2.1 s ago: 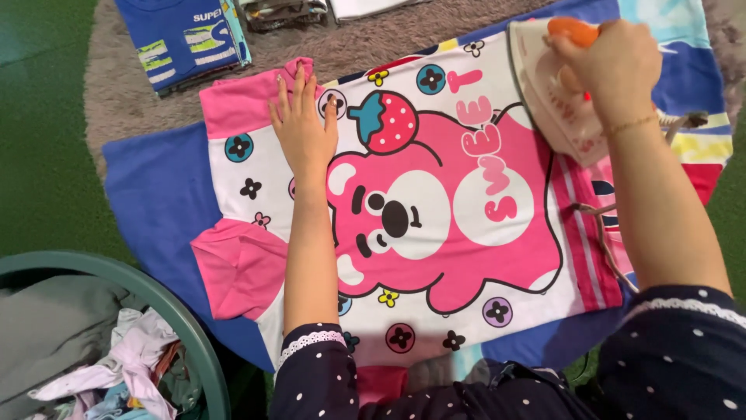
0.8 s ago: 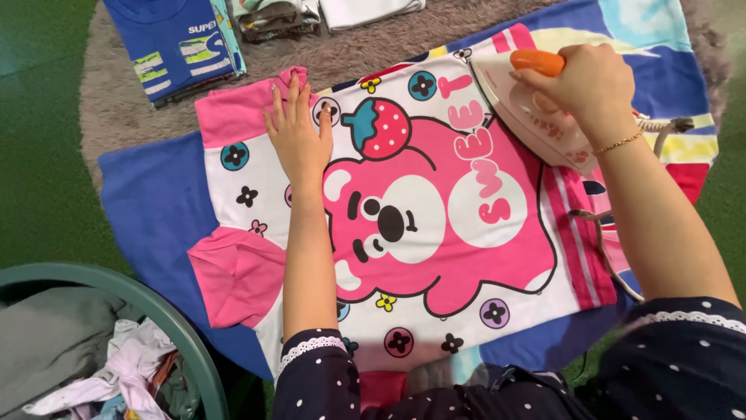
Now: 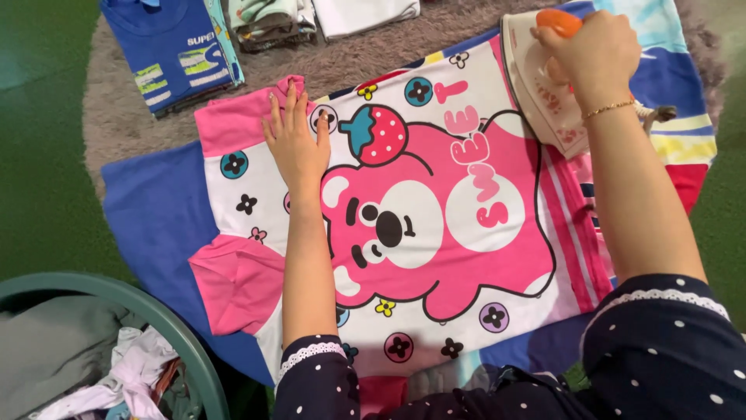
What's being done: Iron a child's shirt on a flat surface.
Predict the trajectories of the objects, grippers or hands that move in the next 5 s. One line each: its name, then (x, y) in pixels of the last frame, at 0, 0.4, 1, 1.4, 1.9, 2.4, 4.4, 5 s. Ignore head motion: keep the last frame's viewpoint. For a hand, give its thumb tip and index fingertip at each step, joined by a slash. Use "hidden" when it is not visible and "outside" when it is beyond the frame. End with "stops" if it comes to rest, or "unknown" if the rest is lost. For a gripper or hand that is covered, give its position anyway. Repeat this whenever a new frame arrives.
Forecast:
white iron with orange handle: (552, 82) (529, 161) (539, 200) (557, 220) (539, 219) (509, 244) (424, 270) (374, 152)
left hand: (323, 116)/(303, 92) (323, 118)/(303, 95) (341, 172)/(304, 146) (327, 176)/(292, 156) (328, 182)/(297, 159) (325, 182)/(293, 162) (285, 182)/(258, 173) (237, 202)/(211, 214)
right hand: (534, 35)/(580, 43) (503, 135)/(543, 130) (517, 186)/(552, 178) (530, 209)/(570, 202) (522, 221)/(560, 199) (492, 258)/(525, 234) (400, 292)/(434, 264) (337, 139)/(366, 120)

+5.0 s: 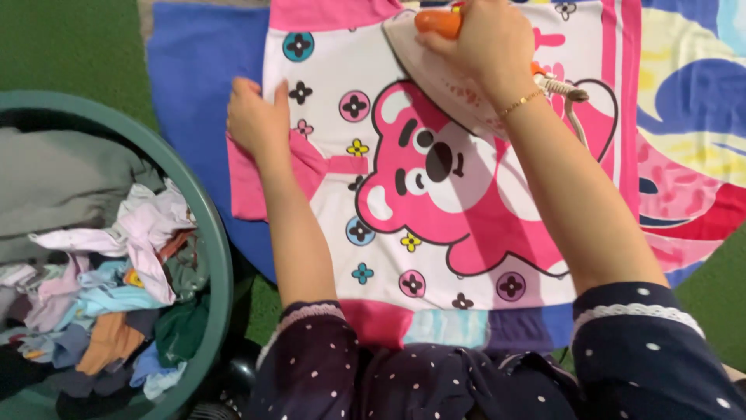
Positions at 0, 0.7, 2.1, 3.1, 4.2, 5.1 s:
white iron with orange handle: (455, 68) (367, 64) (346, 103) (369, 104) (425, 126) (491, 51)
left hand: (283, 85)/(254, 89) (264, 130)/(246, 136) (265, 137)/(242, 145) (264, 138)/(239, 145) (263, 137)/(240, 143) (293, 48)/(270, 72)
right hand: (423, 38)/(459, 27) (324, 44)/(370, 36) (306, 97)/(346, 79) (333, 103)/(373, 83) (398, 131)/(440, 110) (461, 15)/(505, 20)

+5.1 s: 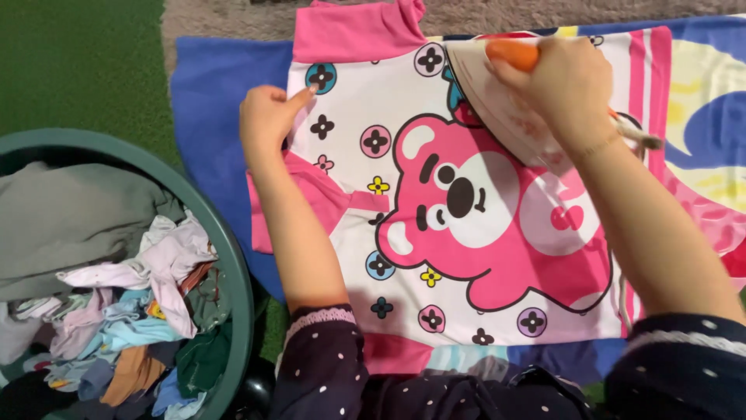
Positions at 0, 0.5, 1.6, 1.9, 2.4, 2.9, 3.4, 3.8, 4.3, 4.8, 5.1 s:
white iron with orange handle: (519, 98) (498, 119) (485, 94) (492, 209) (454, 166) (498, 248) (437, 212) (460, 251) (425, 229) (414, 221) (429, 247)
pink and white bear shirt: (476, 187) (478, 178) (481, 176) (479, 177) (481, 184) (482, 196) (480, 198) stops
left hand: (315, 91)/(290, 112) (307, 46)/(296, 65) (307, 55)/(298, 75) (308, 53)/(300, 80) (307, 55)/(294, 74) (328, 185)/(291, 186) (304, 196)/(285, 201) (296, 209)/(285, 213) (299, 209)/(287, 214) (297, 209)/(284, 214) (313, 239)/(281, 234)
right hand: (488, 64)/(533, 67) (470, 96)/(513, 91) (456, 69)/(496, 65) (462, 216)/(508, 207) (423, 152)/(465, 143) (470, 257)/(514, 246) (403, 209)/(446, 198) (426, 258)/(469, 243) (393, 238)/(434, 221) (380, 217)/(422, 204) (392, 255)/(436, 238)

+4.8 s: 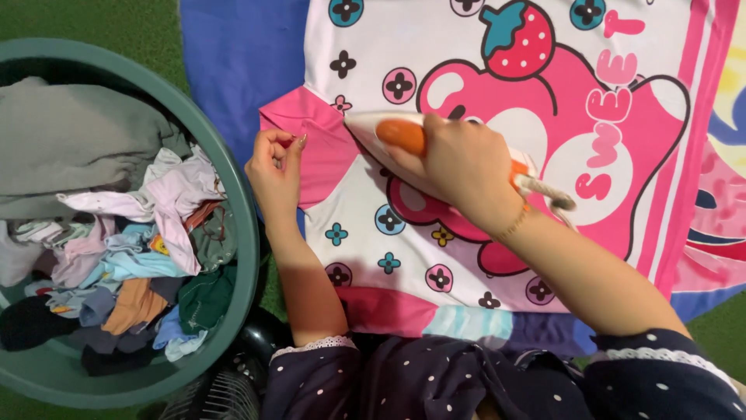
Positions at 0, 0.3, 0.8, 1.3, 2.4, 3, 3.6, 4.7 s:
white iron with orange handle: (425, 156) (438, 186) (384, 148) (375, 169) (398, 214) (362, 204) (399, 224) (385, 205)
pink and white bear shirt: (497, 145) (498, 143) (490, 140) (477, 142) (487, 149) (479, 148) (483, 156) (484, 157)
left hand: (302, 137)/(288, 141) (316, 170)/(284, 163) (288, 162)/(273, 162) (269, 167)/(252, 162) (292, 105)/(271, 102) (252, 63)/(239, 69) (310, 128)/(270, 122) (287, 162)/(276, 140)
right hand: (389, 149)/(436, 140) (399, 190)/(445, 177) (341, 148)/(389, 136) (330, 169)/(382, 158) (363, 237)/(406, 214) (316, 231)/(360, 201) (360, 247)/(399, 221) (347, 228)/(389, 202)

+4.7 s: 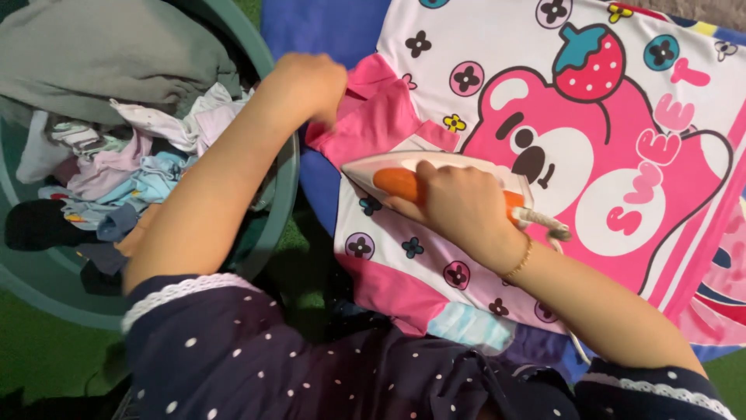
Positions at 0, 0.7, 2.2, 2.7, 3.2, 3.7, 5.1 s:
white iron with orange handle: (429, 189) (419, 186) (520, 175) (495, 121) (515, 120) (493, 148) (537, 148)
pink and white bear shirt: (543, 161) (533, 159) (545, 154) (538, 145) (538, 136) (537, 138) (534, 131)
left hand: (335, 127)/(329, 104) (302, 105)/(300, 100) (340, 128)/(325, 110) (360, 126)/(325, 131) (379, 89)/(361, 54) (388, 51)/(385, 25) (357, 78)/(332, 47)
right hand: (388, 202)/(433, 187) (372, 190)/(420, 178) (494, 178)/(533, 157) (465, 115)/(512, 109) (491, 107)/(537, 107) (457, 152)/(500, 142) (510, 142)/(554, 128)

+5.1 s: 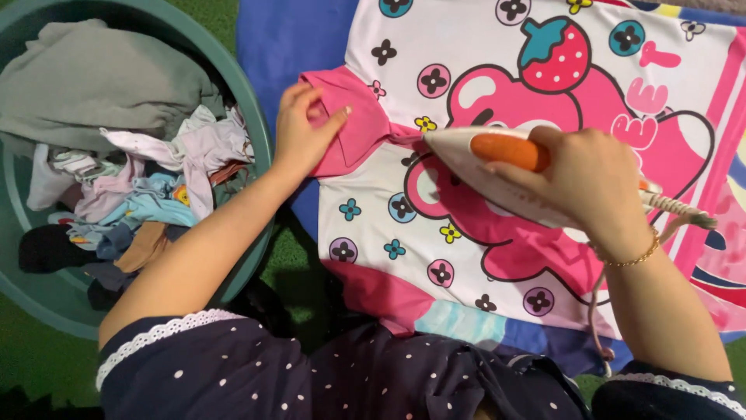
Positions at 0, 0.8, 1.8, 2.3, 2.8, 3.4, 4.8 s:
white iron with orange handle: (519, 173) (407, 116) (408, 169) (459, 201) (364, 124) (363, 125) (518, 153)
left hand: (345, 113)/(320, 86) (331, 125)/(293, 73) (257, 12)/(256, 6) (270, 8)/(270, 11) outside outside/(254, 2) (341, 72)/(322, 72)
right hand: (491, 169)/(534, 151) (368, 99)/(414, 92) (364, 185)/(408, 172) (425, 209)/(470, 186) (321, 116)/(364, 112) (297, 114)/(367, 121) (490, 143)/(530, 128)

